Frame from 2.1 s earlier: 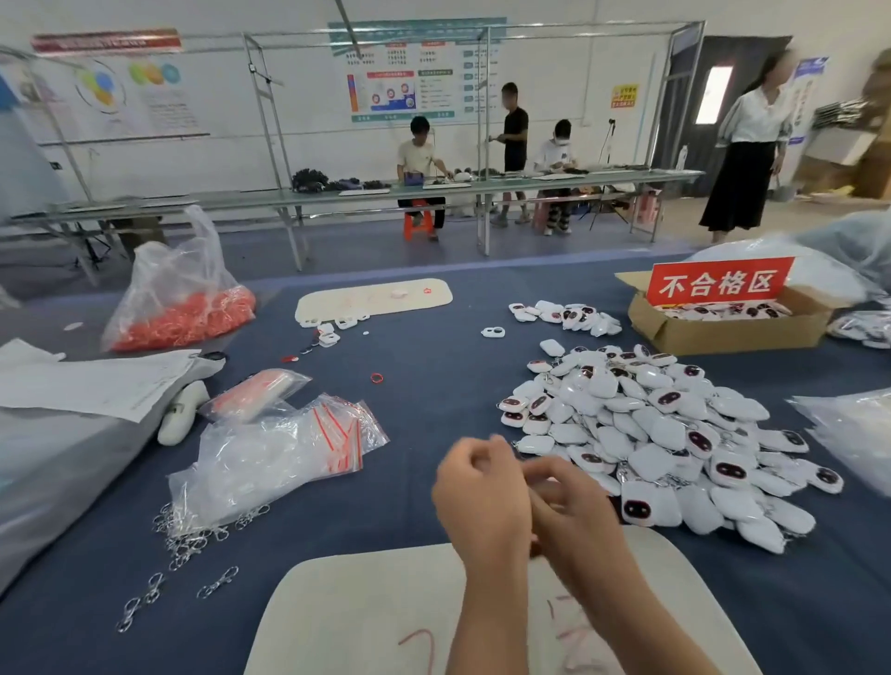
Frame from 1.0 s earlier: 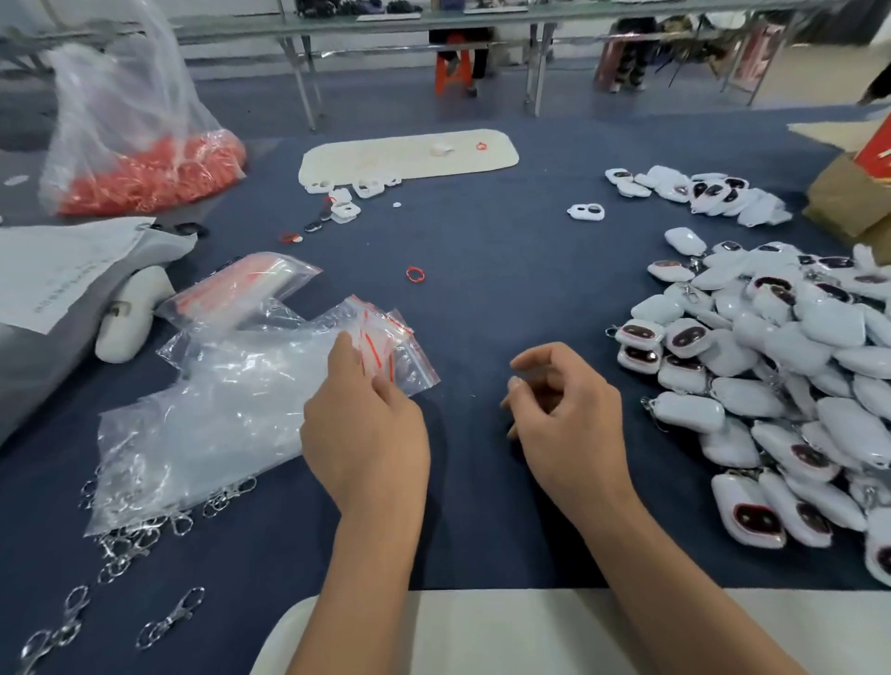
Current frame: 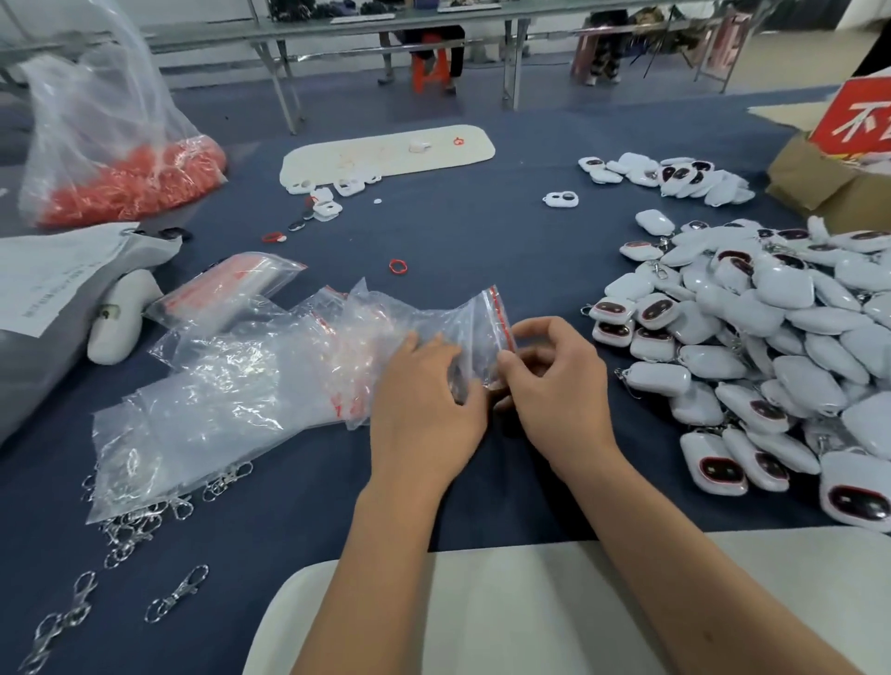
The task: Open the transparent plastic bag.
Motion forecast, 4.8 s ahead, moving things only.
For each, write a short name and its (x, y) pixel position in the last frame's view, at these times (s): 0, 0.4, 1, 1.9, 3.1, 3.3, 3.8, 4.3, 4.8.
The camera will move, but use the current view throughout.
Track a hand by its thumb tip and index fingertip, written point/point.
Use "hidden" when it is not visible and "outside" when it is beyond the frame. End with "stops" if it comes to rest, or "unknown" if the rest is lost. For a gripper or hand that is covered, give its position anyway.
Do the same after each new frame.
transparent zip bag with red seal: (434, 341) (361, 290) (464, 334) (465, 331) (467, 332) (463, 332) (462, 325) (468, 316) (473, 331)
left hand: (479, 376)/(466, 377) (405, 319)/(407, 331) (526, 371)/(501, 389) (501, 372)/(500, 376) (494, 370)/(506, 386) (497, 379)/(509, 390) (526, 350)/(497, 386) (495, 347)/(489, 379) (493, 342)/(482, 382)
right hand: (509, 355)/(512, 339) (456, 370)/(442, 374) (524, 355)/(510, 384) (520, 355)/(507, 366) (496, 358)/(505, 378) (501, 353)/(507, 377) (514, 363)/(500, 376) (514, 360)/(512, 379) (502, 354)/(508, 392)

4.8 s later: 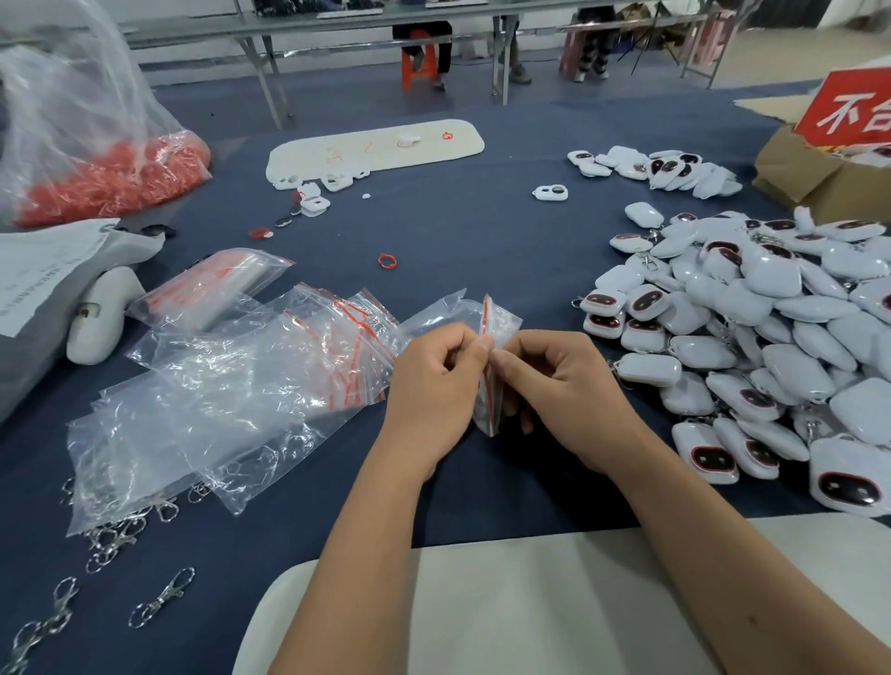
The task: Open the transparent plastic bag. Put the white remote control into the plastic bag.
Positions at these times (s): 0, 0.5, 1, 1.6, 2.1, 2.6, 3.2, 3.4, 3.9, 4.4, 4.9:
transparent zip bag with red seal: (462, 323) (452, 319) (480, 347) (419, 355) (412, 323) (400, 363) (414, 355) (421, 366) (442, 392) (444, 393) (451, 394)
white keychain remote control: (601, 302) (601, 302) (601, 302) (601, 302) (571, 324) (545, 342) (532, 339) (506, 338) (490, 345) (488, 346) (508, 346)
left hand: (483, 334)/(473, 375) (509, 337)/(494, 376) (389, 299)/(393, 310) (527, 348)/(488, 353) (399, 341)/(394, 341) (496, 322)/(461, 340) (506, 334)/(516, 340) (469, 340)/(488, 336) (469, 327)/(488, 343) (473, 328)/(483, 330) (494, 341)/(505, 329)
right hand: (492, 347)/(499, 385) (503, 349)/(519, 344) (531, 319)/(528, 340) (493, 368)/(511, 328) (549, 300)/(548, 309) (537, 354)/(529, 315) (536, 315)/(507, 314) (503, 344)/(498, 301) (509, 334)/(494, 317) (505, 342)/(496, 313) (513, 337)/(507, 320)

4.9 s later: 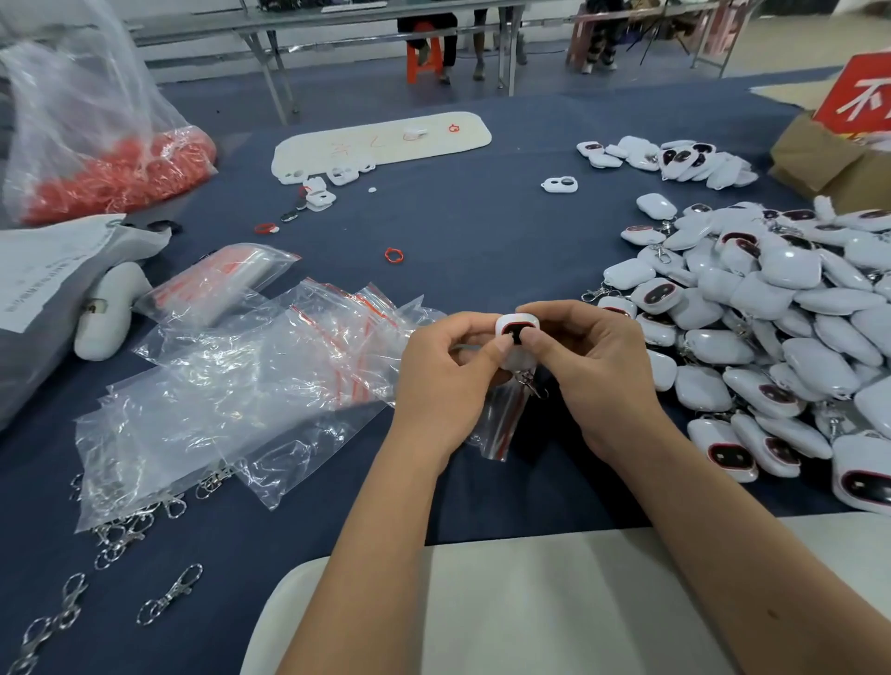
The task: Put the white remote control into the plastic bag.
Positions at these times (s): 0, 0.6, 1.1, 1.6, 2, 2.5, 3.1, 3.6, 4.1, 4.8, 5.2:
transparent zip bag with red seal: (459, 390) (454, 387) (413, 360) (427, 364) (425, 353) (400, 386) (431, 361) (405, 366) (401, 369) (390, 377) (389, 377)
white keychain remote control: (518, 341) (507, 326) (533, 313) (506, 331) hidden hidden hidden hidden hidden hidden hidden
white keychain remote control: (617, 309) (617, 309) (617, 309) (617, 309) (617, 309) (617, 309) (565, 320) (537, 330) (505, 341) (501, 335) (501, 332)
left hand: (504, 336)/(515, 323) (497, 327)/(501, 314) (510, 352)/(486, 331) (463, 357)/(457, 362) (482, 335)/(477, 350) (487, 307)/(483, 329) (515, 360)/(529, 368) (476, 356)/(495, 350) (469, 357)/(496, 350) (477, 314)/(499, 330) (478, 314)/(499, 312)
right hand: (523, 332)/(517, 314) (508, 340)/(507, 313) (532, 318)/(532, 305) (518, 324)/(519, 319) (497, 343)/(509, 343) (505, 365)/(459, 360) (559, 353)/(554, 308) (547, 354)/(537, 315) (493, 360)/(516, 321) (509, 348)/(500, 309) (504, 351)/(505, 311)

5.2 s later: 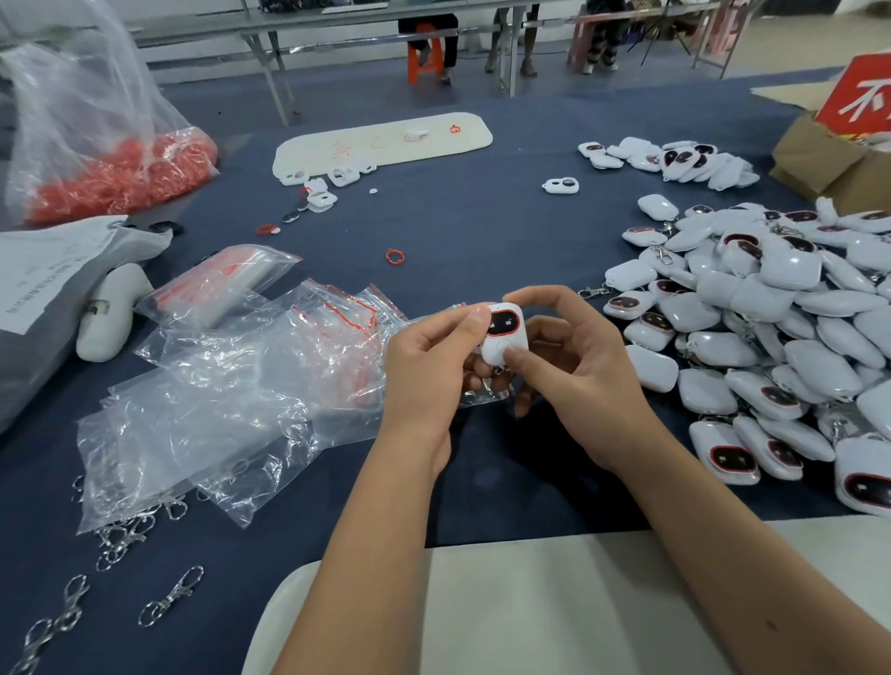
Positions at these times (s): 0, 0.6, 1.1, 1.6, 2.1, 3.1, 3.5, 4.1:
white keychain remote control: (503, 334) (631, 213) outside hidden hidden hidden hidden hidden
white keychain remote control: (628, 305) (628, 305) (628, 305) (628, 305) (549, 306) (497, 349) (500, 341) (493, 337)
left hand: (479, 316)/(500, 314) (603, 225)/(594, 206) (856, 107)/outside (575, 272)/(599, 265) (496, 323)/(509, 308) (474, 357)/(490, 342) (482, 334)/(491, 332) (478, 328)/(489, 318)
right hand: (505, 353)/(506, 312) (627, 235)/(631, 216) outside (664, 213)/(640, 214) (573, 269)/(566, 292) (511, 322)/(500, 322) (515, 316)/(501, 315) (502, 325)/(489, 328)

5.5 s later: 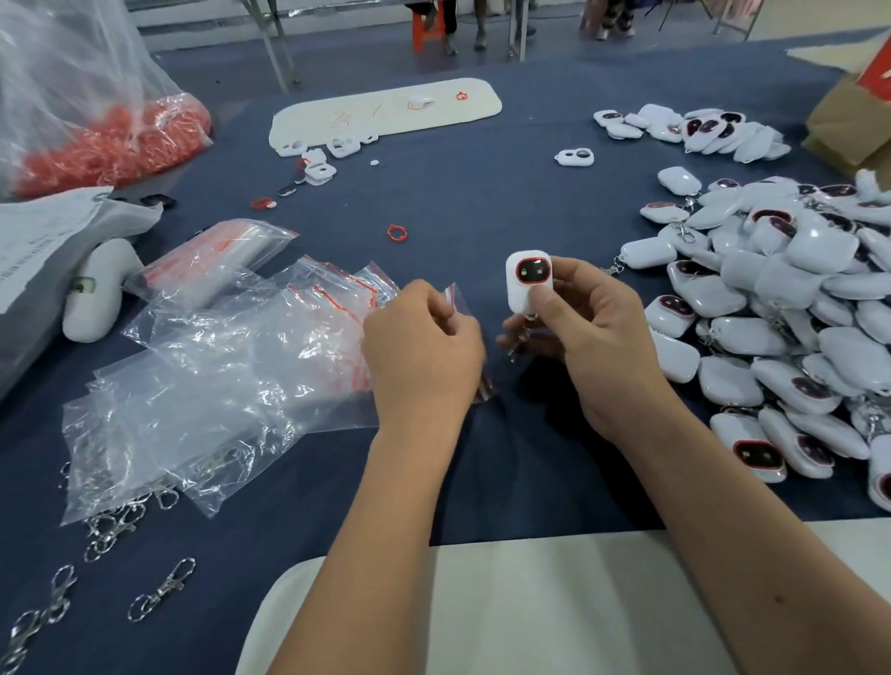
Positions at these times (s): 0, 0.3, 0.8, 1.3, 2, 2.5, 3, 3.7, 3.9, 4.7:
transparent zip bag with red seal: (383, 365) (397, 361) (405, 354) (407, 344) (416, 359) (418, 355) (407, 355) (402, 365) stops
white keychain remote control: (529, 281) (515, 301) hidden hidden hidden (426, 329) hidden hidden hidden hidden
white keychain remote control: (675, 358) (675, 358) (675, 358) (675, 358) (611, 341) (568, 330) (534, 294) (515, 311) stops
left hand: (450, 309)/(448, 321) (466, 309)/(470, 309) (484, 310)/(492, 310) (462, 287)/(470, 284) (500, 295)/(502, 303) (519, 332)/(531, 337) (511, 320)/(525, 309) (498, 297)/(507, 294) (496, 299)/(505, 300) (497, 303)/(508, 307)
right hand: (531, 286)/(521, 272) (520, 298)/(513, 289) (504, 326)/(486, 326) (501, 330)/(483, 354) (594, 308)/(589, 293) (550, 319)/(571, 294) (534, 282)/(535, 277) (532, 292)/(514, 285) stops

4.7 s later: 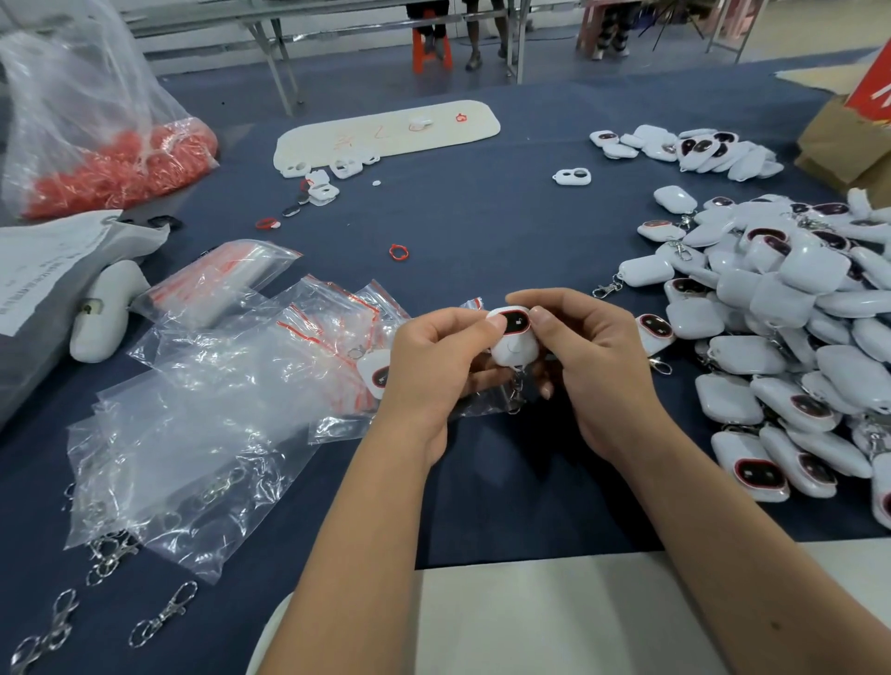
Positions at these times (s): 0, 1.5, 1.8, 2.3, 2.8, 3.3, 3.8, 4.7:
white keychain remote control: (512, 335) (514, 342) (510, 333) (504, 322) (519, 317) (521, 311) (495, 328) hidden
left hand: (497, 322)/(509, 327) (505, 326)/(510, 326) (500, 321)/(507, 321) (463, 299)/(483, 321) (484, 325)/(458, 336) (461, 343)/(463, 348) (481, 330)/(473, 355) (471, 305)/(455, 320)
right hand: (534, 313)/(511, 310) (522, 318)/(510, 318) (519, 320)/(512, 311) (504, 334)/(499, 312) (521, 318)/(512, 304) (522, 313)/(513, 302) (509, 318)/(504, 320) (496, 354)/(478, 337)

